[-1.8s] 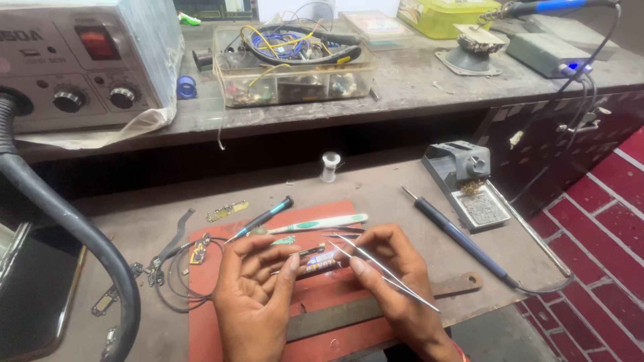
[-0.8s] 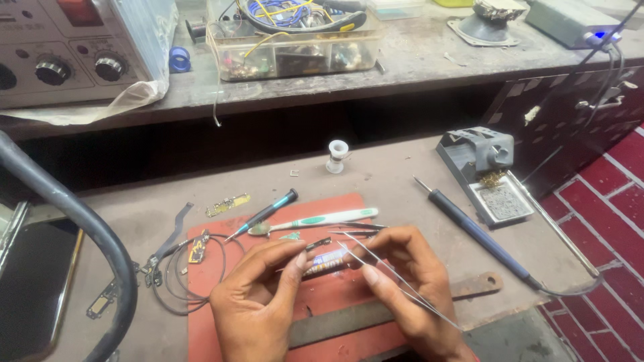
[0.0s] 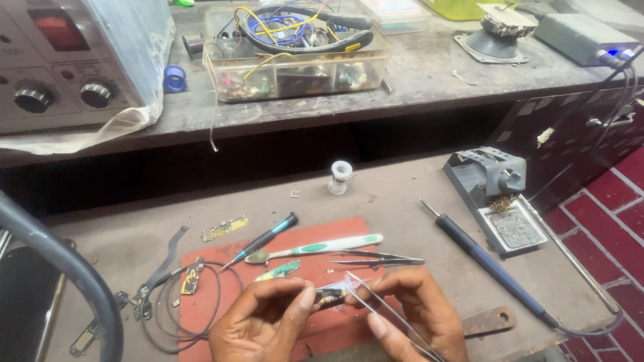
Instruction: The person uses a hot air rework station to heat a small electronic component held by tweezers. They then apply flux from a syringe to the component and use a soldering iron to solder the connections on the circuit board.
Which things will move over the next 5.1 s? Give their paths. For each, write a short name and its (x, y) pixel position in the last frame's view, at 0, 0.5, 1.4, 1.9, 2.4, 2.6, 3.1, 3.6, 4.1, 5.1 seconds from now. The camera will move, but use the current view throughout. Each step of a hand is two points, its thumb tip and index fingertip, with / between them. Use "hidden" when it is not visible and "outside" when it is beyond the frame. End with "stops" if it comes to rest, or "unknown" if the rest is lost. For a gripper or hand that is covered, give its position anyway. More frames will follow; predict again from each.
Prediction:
small green circuit board: (324, 293) (324, 292) (334, 284) (330, 285) (334, 288) (335, 289) (338, 290) (338, 294) (339, 297) (339, 291)
long silver tweezers: (396, 322) (398, 322) (421, 326) (416, 341) (407, 334) (404, 333) (401, 330) (403, 325) (404, 328) (407, 329)
left hand: (306, 296)/(303, 283) (306, 296)/(302, 286) (321, 300)/(315, 286) (318, 304)/(311, 298) (325, 307)/(316, 302) (325, 308)/(314, 302) (328, 310)/(317, 306) (331, 316)/(322, 311) (332, 318)/(324, 316) (324, 309)/(317, 299)
right hand: (376, 317)/(375, 290) (375, 316)/(377, 289) (383, 311)/(389, 292) (379, 316)/(385, 302) (376, 318)/(381, 302) (376, 318)/(382, 304) (376, 318)/(382, 304) (381, 316)/(385, 302) (383, 316)/(388, 304) (391, 314)/(398, 305)

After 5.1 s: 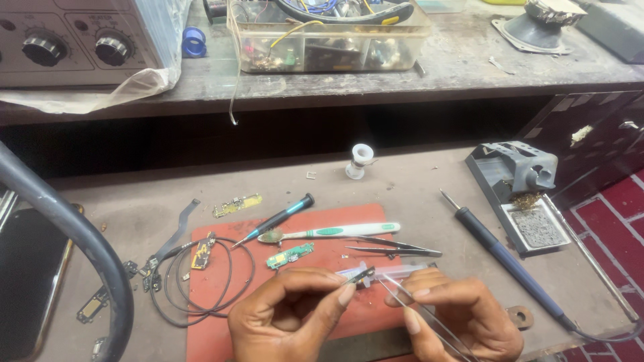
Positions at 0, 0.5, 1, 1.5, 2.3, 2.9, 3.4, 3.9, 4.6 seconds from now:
small green circuit board: (359, 277) (354, 284) (350, 287) (350, 289) (350, 294) (352, 297) (354, 300) stops
long silver tweezers: (431, 322) (438, 317) (437, 321) (439, 323) (430, 331) (435, 331) (437, 331) stops
left hand: (343, 294)/(336, 282) (334, 288)/(333, 282) (334, 283)/(329, 277) (335, 287)/(332, 284) (328, 283)/(322, 272) (329, 284)/(319, 276) (332, 293)/(324, 278) (335, 294)/(322, 278) (337, 293)/(327, 281)
right hand: (413, 305)/(422, 296) (418, 305)/(422, 289) (415, 307)/(419, 295) (420, 310)/(419, 298) (412, 317)/(417, 306) (416, 315)/(416, 309) (420, 315)/(417, 314) stops

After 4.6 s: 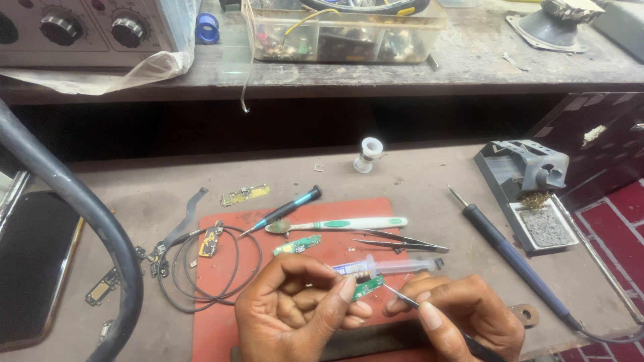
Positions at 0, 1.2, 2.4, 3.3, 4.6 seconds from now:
small green circuit board: (364, 289) (340, 280) (346, 279) (352, 278) (366, 292)
long silver tweezers: (445, 324) (439, 315) (437, 311) (451, 321) (451, 328)
left hand: (343, 283)/(333, 271) (349, 288)/(344, 271) (353, 291)/(347, 265) (355, 289)/(352, 264) (364, 302)/(365, 280)
right hand: (427, 307)/(424, 307) (424, 301)/(420, 292) (420, 297)/(419, 290) (419, 298)/(413, 281) (434, 313)/(435, 304)

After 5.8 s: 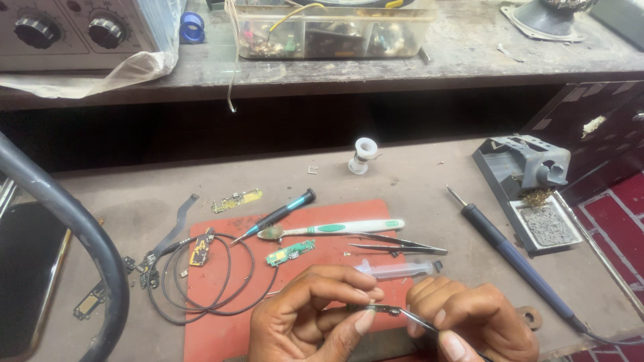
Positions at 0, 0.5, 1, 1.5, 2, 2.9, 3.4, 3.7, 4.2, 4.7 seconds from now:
small green circuit board: (370, 308) (372, 311) (373, 314) (377, 323) (375, 322) (358, 305) (360, 303) (361, 305) (358, 302) (356, 299)
long silver tweezers: (455, 339) (455, 340) (455, 343) (460, 345) (460, 343) (440, 346) (438, 347) (433, 352) (430, 352) (426, 345)
left hand: (365, 311)/(365, 300) (370, 319)/(368, 299) (371, 324)/(369, 300) (372, 335)/(369, 309) (377, 337)/(372, 315) (353, 301)/(355, 282) (356, 303)/(358, 272) (354, 303)/(357, 270) (352, 303)/(355, 268) (349, 302)/(349, 274)
right hand: (447, 329)/(448, 318) (448, 332)/(449, 321) (449, 330)/(449, 320) (446, 332)/(445, 321) (447, 330)/(443, 320) (422, 334)/(427, 319) (420, 342)/(428, 325) (410, 344)/(424, 327) stops

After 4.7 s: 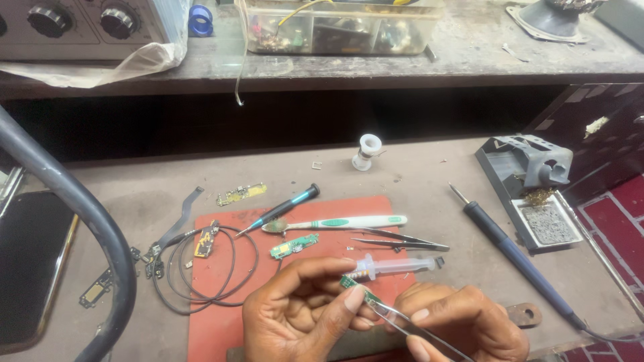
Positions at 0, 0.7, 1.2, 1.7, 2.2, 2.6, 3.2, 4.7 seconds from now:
small green circuit board: (360, 291) (358, 289) (357, 288) (357, 288) (357, 289) (357, 288) (337, 268) (343, 272)
long silver tweezers: (429, 337) (431, 335) (430, 330) (436, 333) (441, 332) (438, 334) (435, 307) (389, 295)
left hand: (353, 293)/(353, 266) (351, 293)/(351, 264) (350, 290)/(347, 274) (348, 290)/(348, 273) (348, 289)/(350, 273) (342, 287)/(342, 260) (325, 267)/(319, 243) (332, 270)/(326, 247)
right hand: (412, 334)/(424, 318) (413, 331)/(421, 325) (412, 324)/(422, 317) (414, 325)/(423, 320) (421, 323)/(426, 322) (414, 322)/(422, 314) (388, 296)/(390, 268) (497, 256)/(512, 232)

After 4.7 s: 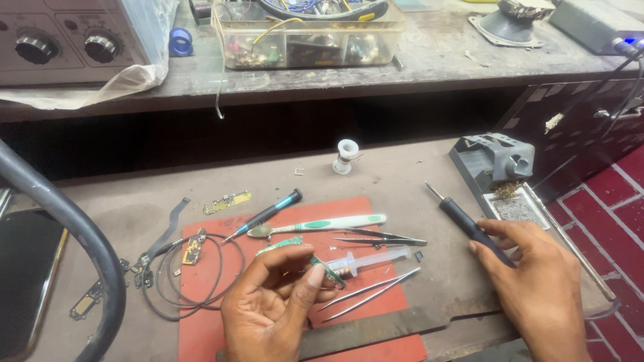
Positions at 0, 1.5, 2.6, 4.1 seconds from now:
small green circuit board: (327, 273) (346, 279) (330, 256) (334, 222)
blue soldering iron: (487, 242) (511, 237) (511, 210) (473, 243)
left hand: (315, 271)/(310, 250) (336, 277)/(334, 253) (319, 255)/(317, 233) (331, 217)/(338, 198)
right hand: (473, 248)/(487, 225) (485, 235)/(499, 217) (504, 214)/(509, 207) (462, 231)/(462, 244)

